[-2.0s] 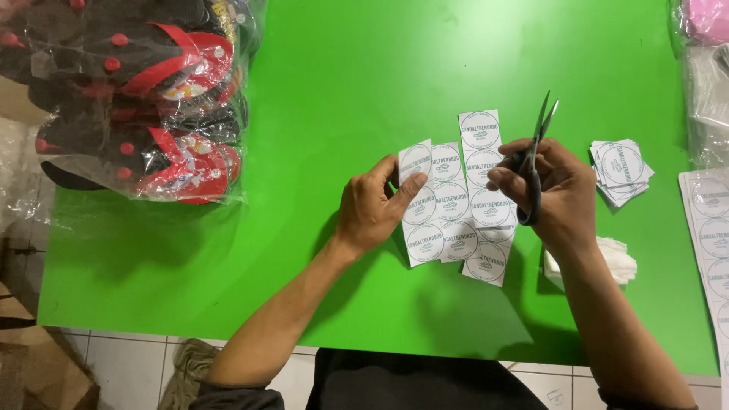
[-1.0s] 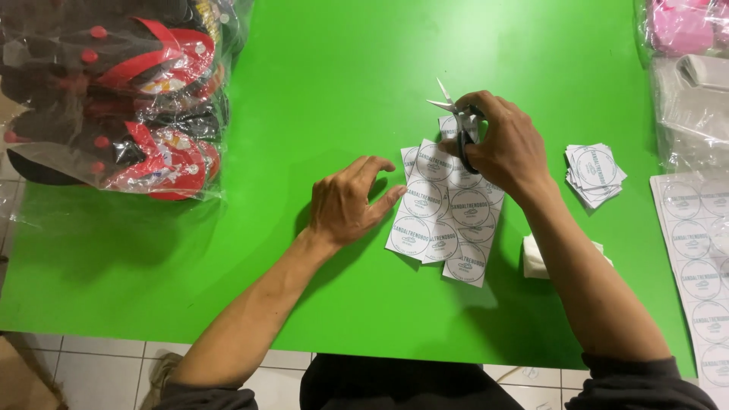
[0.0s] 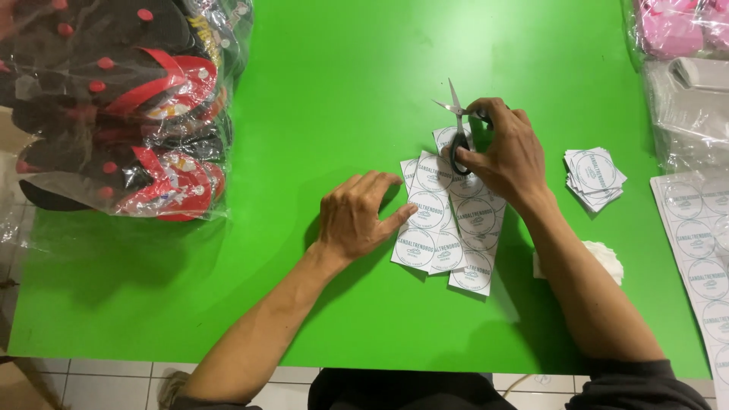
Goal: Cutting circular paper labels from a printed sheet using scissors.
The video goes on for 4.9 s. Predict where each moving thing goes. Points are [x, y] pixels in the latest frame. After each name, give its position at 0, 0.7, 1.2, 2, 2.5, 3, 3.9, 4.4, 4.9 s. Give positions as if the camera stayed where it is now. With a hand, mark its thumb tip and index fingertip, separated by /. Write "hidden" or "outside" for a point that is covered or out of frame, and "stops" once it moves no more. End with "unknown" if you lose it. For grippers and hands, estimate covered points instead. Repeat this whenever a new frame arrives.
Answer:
black-handled scissors: [462, 128] [473, 132] [506, 135] [547, 144] [541, 143] [488, 195] [492, 215] stops
white strip of round printed labels: [424, 212] [399, 191] [394, 191] [380, 138] stops
white strip of round printed labels: [435, 219] [400, 202] stops
white strip of round printed labels: [466, 182] [451, 197] [463, 194] [442, 168] [445, 161] [432, 117] [459, 148] stops
left hand: [414, 208]/[396, 186] [422, 201]/[406, 179] [458, 184]/[455, 144] [463, 148]/[449, 162] [437, 156]/[432, 161] [433, 113]/[415, 131] [465, 137]/[445, 158] stops
right hand: [461, 150]/[474, 115] [478, 152]/[473, 120] [507, 157]/[505, 118] [494, 162]/[521, 131] [495, 155]/[519, 135] [466, 211]/[467, 187] [469, 240]/[466, 210] stops

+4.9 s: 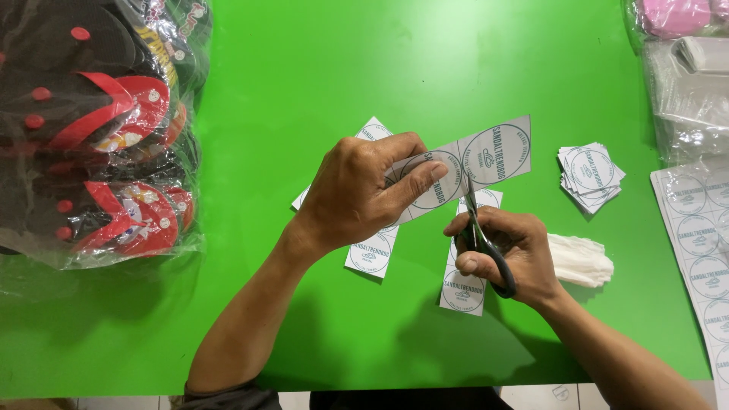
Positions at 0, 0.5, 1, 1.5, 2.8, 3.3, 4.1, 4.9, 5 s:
white strip of round printed labels: [435, 175] [435, 175] [434, 175] [433, 176] [434, 180] [435, 181] [442, 188] stops
right hand: [454, 262]/[450, 232] [454, 260]/[453, 235] [452, 259]/[453, 236] [451, 256]/[453, 237] [452, 250]/[453, 233] [451, 249]/[453, 236] [456, 247]/[458, 232] stops

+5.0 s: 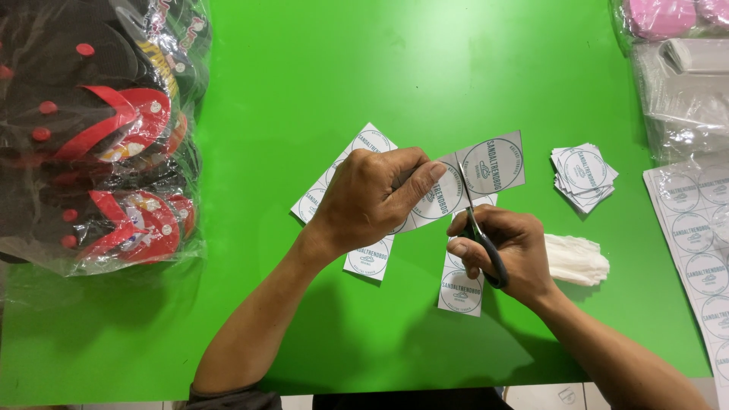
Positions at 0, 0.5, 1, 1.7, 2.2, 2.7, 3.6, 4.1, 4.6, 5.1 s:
black-handled scissors: [475, 223] [478, 225] [477, 224] [479, 225] [478, 223] [478, 222] [477, 222] [506, 201] [528, 196] [468, 231]
white strip of round printed labels: [435, 190] [438, 194] [437, 194] [441, 196] [440, 197] [442, 197] [440, 197] [434, 207] [435, 164] [443, 147]
single square paper label: hidden [497, 169] [493, 168] [498, 171] [495, 171] [497, 172] [479, 176] stops
left hand: [438, 164]/[426, 194] [442, 166]/[430, 197] [442, 166]/[430, 198] [444, 170]/[431, 198] [444, 169]/[432, 199] [445, 172]/[433, 200] [444, 171]/[430, 201] [453, 187]/[430, 202] [415, 164]/[409, 177] [421, 153]/[415, 170]
right hand: [449, 244]/[451, 234] [450, 245]/[451, 233] [451, 243]/[451, 233] [452, 243]/[453, 233] [450, 243]/[452, 231] [453, 244]/[454, 233] [450, 238]/[453, 231] [458, 214]/[471, 187] [480, 199]/[493, 175] [440, 255]/[443, 228]

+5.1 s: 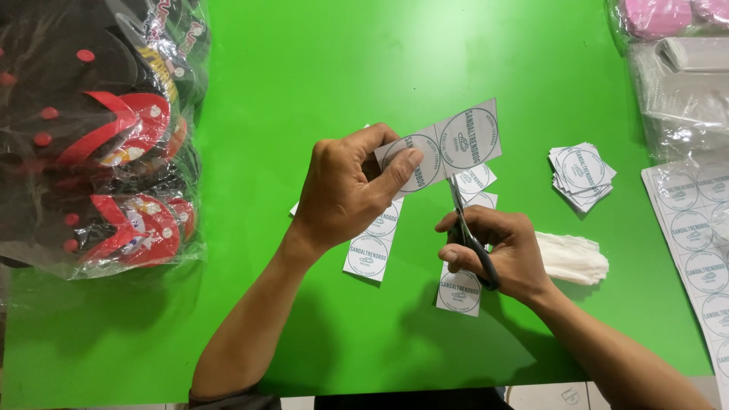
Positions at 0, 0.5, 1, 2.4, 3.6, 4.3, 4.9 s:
white strip of round printed labels: [439, 148] [451, 159] [454, 161] [455, 159] [459, 162] [459, 163] [463, 170]
left hand: [418, 154]/[411, 171] [426, 160]/[417, 177] [426, 164]/[417, 179] [428, 162]/[421, 179] [431, 166]/[422, 182] [432, 166]/[425, 183] [436, 170]/[427, 187]
right hand: [439, 255]/[441, 228] [442, 256]/[444, 229] [444, 256]/[445, 231] [447, 250]/[449, 234] [447, 246]/[450, 230] stops

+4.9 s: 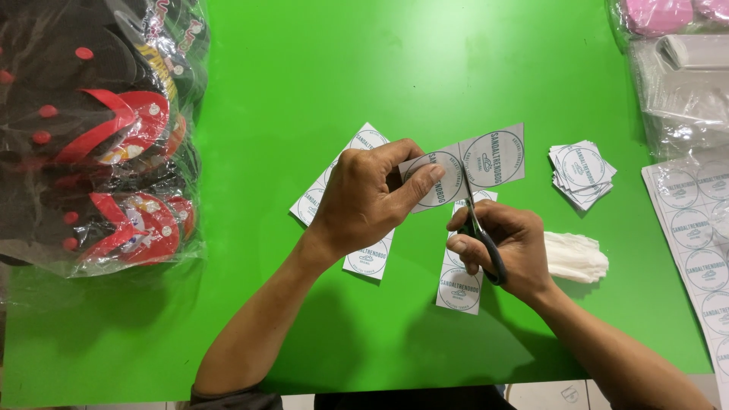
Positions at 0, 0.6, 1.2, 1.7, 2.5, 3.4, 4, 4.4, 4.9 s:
white strip of round printed labels: [462, 167] [463, 168] [454, 174] [452, 181] [449, 182] [437, 193] stops

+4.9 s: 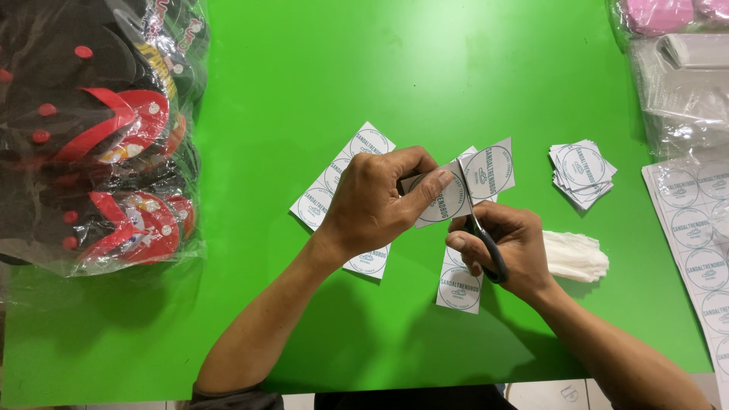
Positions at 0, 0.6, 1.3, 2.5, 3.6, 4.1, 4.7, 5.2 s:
black-handled scissors: [475, 221] [466, 208] [521, 167] [496, 190] [523, 169] [509, 184] [509, 182] [526, 178]
white strip of round printed labels: [342, 174] [342, 174] [342, 174] [342, 174] [340, 175] [368, 181] [417, 192] [424, 190]
white strip of round printed labels: [437, 191] [420, 179] [472, 163] [436, 187] [468, 157] stops
single square paper label: [486, 170] [478, 178] [470, 185] [470, 185] [470, 185] [470, 185] hidden hidden
left hand: [443, 173]/[436, 191] [424, 157]/[418, 174] [396, 176]/[391, 146] [442, 199]/[442, 176] [359, 178]/[349, 139] [384, 171]/[383, 170] [418, 181]/[414, 187] [430, 188]/[419, 188]
right hand: [448, 240]/[450, 231] [440, 219]/[444, 217] [489, 168]/[504, 149] [461, 203]/[470, 174] [492, 168]/[511, 146] [469, 193]/[486, 161] [468, 194]/[482, 169] [483, 194]/[493, 169]

